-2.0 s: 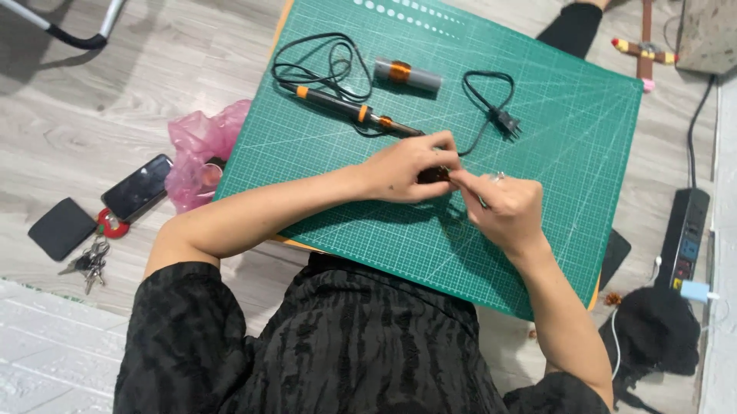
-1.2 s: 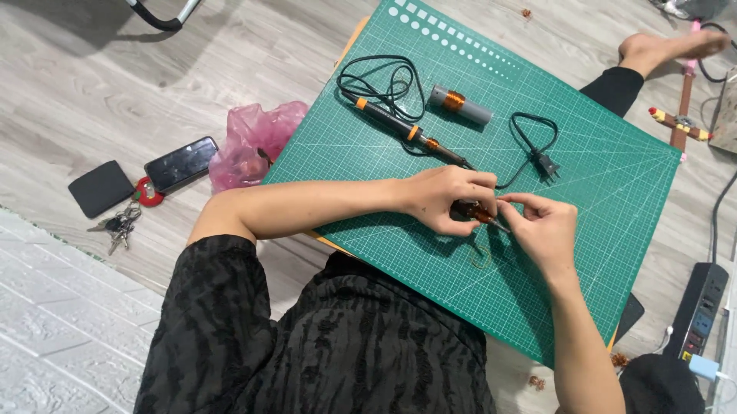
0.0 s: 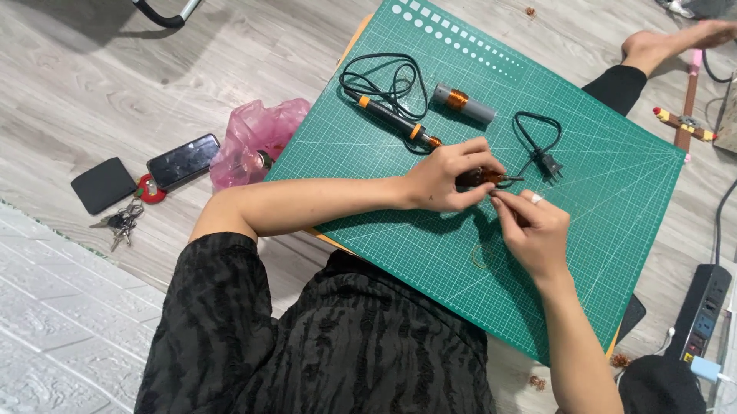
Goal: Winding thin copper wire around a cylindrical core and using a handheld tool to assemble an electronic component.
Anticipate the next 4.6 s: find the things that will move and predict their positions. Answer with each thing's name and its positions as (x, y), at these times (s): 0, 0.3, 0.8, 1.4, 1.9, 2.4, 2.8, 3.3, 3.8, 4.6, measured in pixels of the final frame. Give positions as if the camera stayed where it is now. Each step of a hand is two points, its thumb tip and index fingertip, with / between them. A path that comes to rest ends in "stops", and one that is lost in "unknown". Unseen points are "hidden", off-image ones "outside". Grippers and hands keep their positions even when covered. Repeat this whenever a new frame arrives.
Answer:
motor armature with copper windings: (477, 177) (478, 198) (481, 183) (482, 213) (479, 195) (477, 201) (478, 185) (472, 178) (469, 156) (476, 209)
left hand: (492, 185)/(502, 175) (482, 203)/(499, 192) (491, 192)/(502, 183) (482, 219)/(507, 215) (485, 198)/(497, 191) (479, 207)/(499, 194) (477, 187)/(494, 174) (479, 186)/(493, 176) (481, 162)/(492, 152) (474, 210)/(502, 201)
right hand: (496, 196)/(492, 195) (513, 198)/(507, 204) (498, 200)/(494, 201) (506, 199)/(505, 199) (515, 194)/(508, 197) (520, 194)/(519, 187) (523, 204)/(519, 179) (531, 199)/(518, 176) (503, 194)/(494, 182) (513, 193)/(509, 197)

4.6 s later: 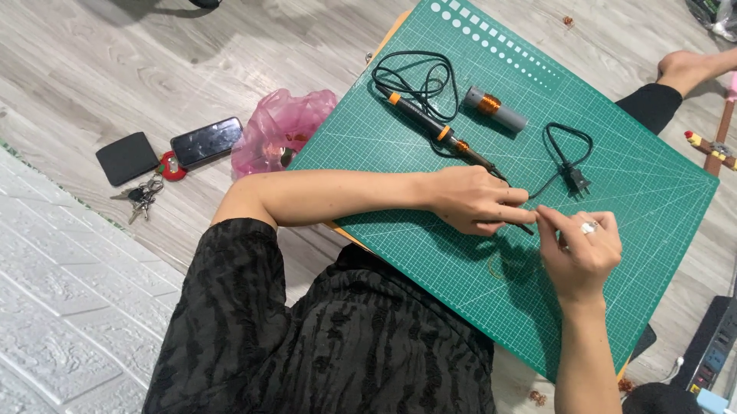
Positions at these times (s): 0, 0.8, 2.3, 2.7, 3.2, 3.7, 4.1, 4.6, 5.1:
motor armature with copper windings: (502, 219) (500, 229) (493, 271) (510, 196) (513, 205) (505, 230) (508, 227) (504, 208) (505, 237)
left hand: (499, 220)/(530, 214) (501, 231)/(520, 229) (498, 273)/(515, 275) (519, 203)/(539, 192) (515, 204)/(538, 195) (502, 229)/(529, 233) (513, 236)/(533, 231) (503, 212)/(516, 203) (501, 241)/(523, 238)
right hand: (543, 207)/(539, 210) (552, 211)/(548, 208) (534, 207)/(530, 201) (533, 216)/(518, 209) (537, 222)/(524, 214) (539, 217)/(529, 211) (535, 215)/(533, 201) (531, 223)/(528, 216) (528, 221)/(526, 213)

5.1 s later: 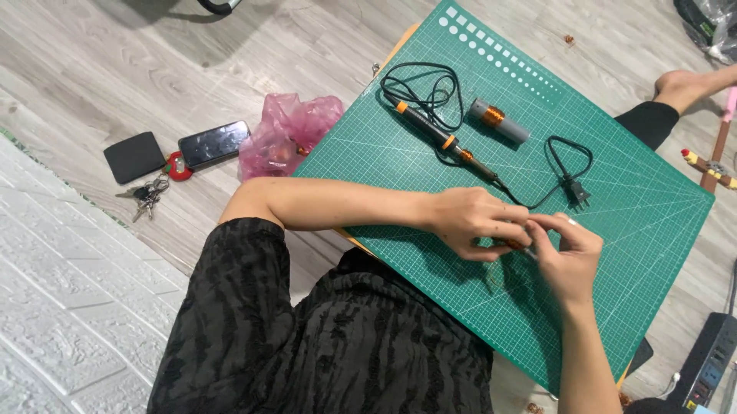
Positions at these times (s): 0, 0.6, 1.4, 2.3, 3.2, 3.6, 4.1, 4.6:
motor armature with copper windings: (507, 241) (507, 189) (501, 210) (496, 215) (511, 196) (513, 206) (513, 200) (507, 213)
left hand: (503, 245)/(525, 242) (513, 194)/(522, 186) (516, 210)/(503, 211) (511, 224)/(522, 226) (530, 207)/(537, 191) (531, 216)/(529, 203) (535, 222)/(550, 200) (526, 248)/(557, 210)
right hand: (530, 226)/(527, 218) (525, 225)/(521, 224) (518, 227)/(520, 223) (524, 218)/(528, 212) (532, 225)/(535, 209) (534, 228)/(537, 210) (538, 219)/(539, 205) (514, 219)/(522, 217)

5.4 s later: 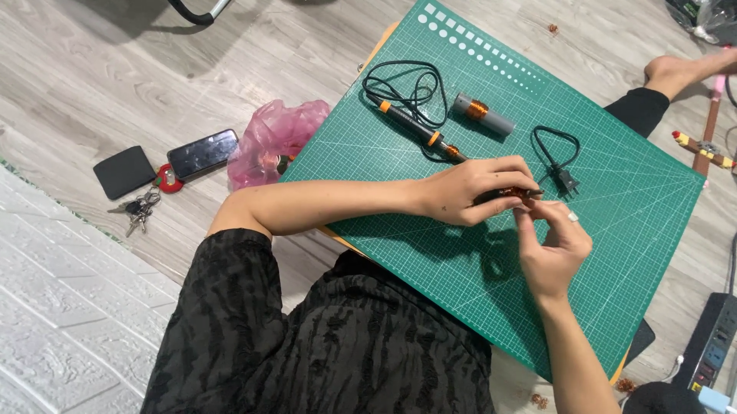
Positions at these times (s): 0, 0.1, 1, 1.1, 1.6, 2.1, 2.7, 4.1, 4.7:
motor armature with copper windings: (504, 194) (504, 195) (501, 196) (501, 197) (503, 195) (502, 200) (507, 185) (497, 186) (471, 192)
left hand: (518, 200)/(537, 194) (517, 200)/(537, 197) (513, 205)/(535, 196) (513, 207)/(533, 197) (522, 207)/(538, 197) (519, 214)/(532, 204) (515, 192)/(519, 196) (514, 195)/(512, 206) (495, 163)/(492, 176)
right hand: (517, 204)/(521, 200) (526, 204)/(526, 204) (532, 211)/(535, 206) (529, 213)/(532, 206) (510, 214)/(519, 209) (508, 214)/(518, 213) (507, 206)/(513, 204) (514, 200)/(517, 211) (476, 220)/(475, 221)

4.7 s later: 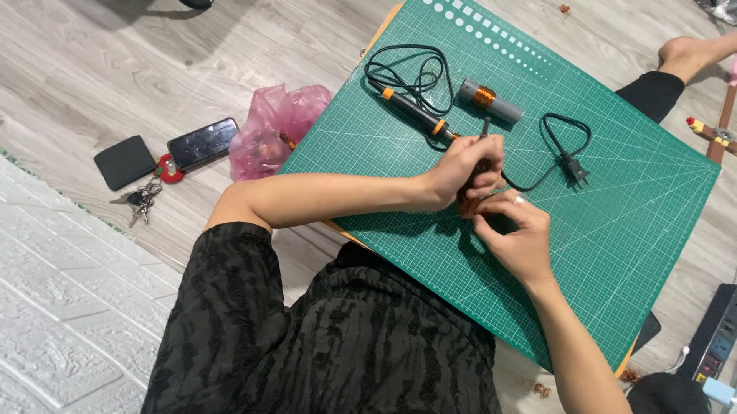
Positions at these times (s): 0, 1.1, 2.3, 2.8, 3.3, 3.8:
motor armature with copper windings: (473, 184) (469, 177) (470, 186) (470, 178) (470, 175) (467, 161)
left hand: (499, 154)/(496, 168) (478, 137)/(481, 158) (488, 159)/(484, 180) (487, 153)/(496, 172) (486, 143)/(505, 163) (477, 118)/(488, 140)
right hand: (478, 213)/(477, 214) (482, 212)/(484, 212) (487, 216)/(501, 194) (488, 218)/(489, 218) (528, 205)/(530, 208) (474, 246)/(477, 239)

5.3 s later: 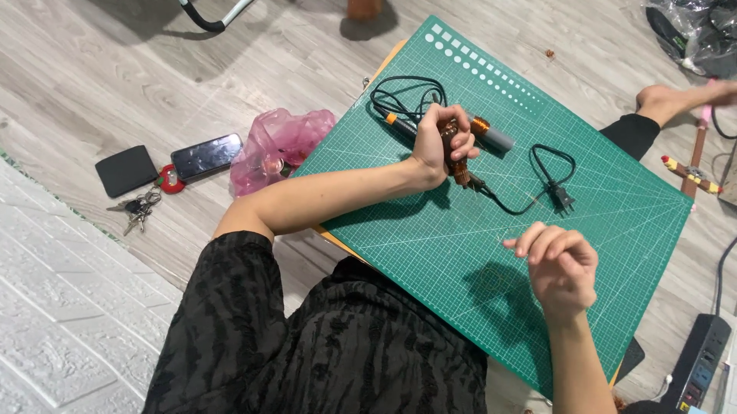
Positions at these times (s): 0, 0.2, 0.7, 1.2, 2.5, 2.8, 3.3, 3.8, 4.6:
motor armature with copper windings: (453, 151) (454, 153) (456, 153) (453, 150) (462, 162) (466, 171) (472, 179) (469, 181) (451, 149)
left hand: (451, 107)/(463, 128) (453, 114)/(464, 131) (457, 113)/(460, 130) (452, 106)/(461, 126) (474, 126)/(476, 143) (483, 154)/(480, 169) (490, 168)/(485, 189) (485, 165)/(483, 186) (450, 111)/(455, 123)
right hand: (564, 256)/(548, 261) (569, 237)/(559, 245) (581, 274)/(567, 292) (528, 226)/(513, 233) (549, 220)/(558, 228) (554, 217)/(563, 213) (463, 230)/(477, 221) (471, 219)/(474, 220) (574, 234)/(567, 229)

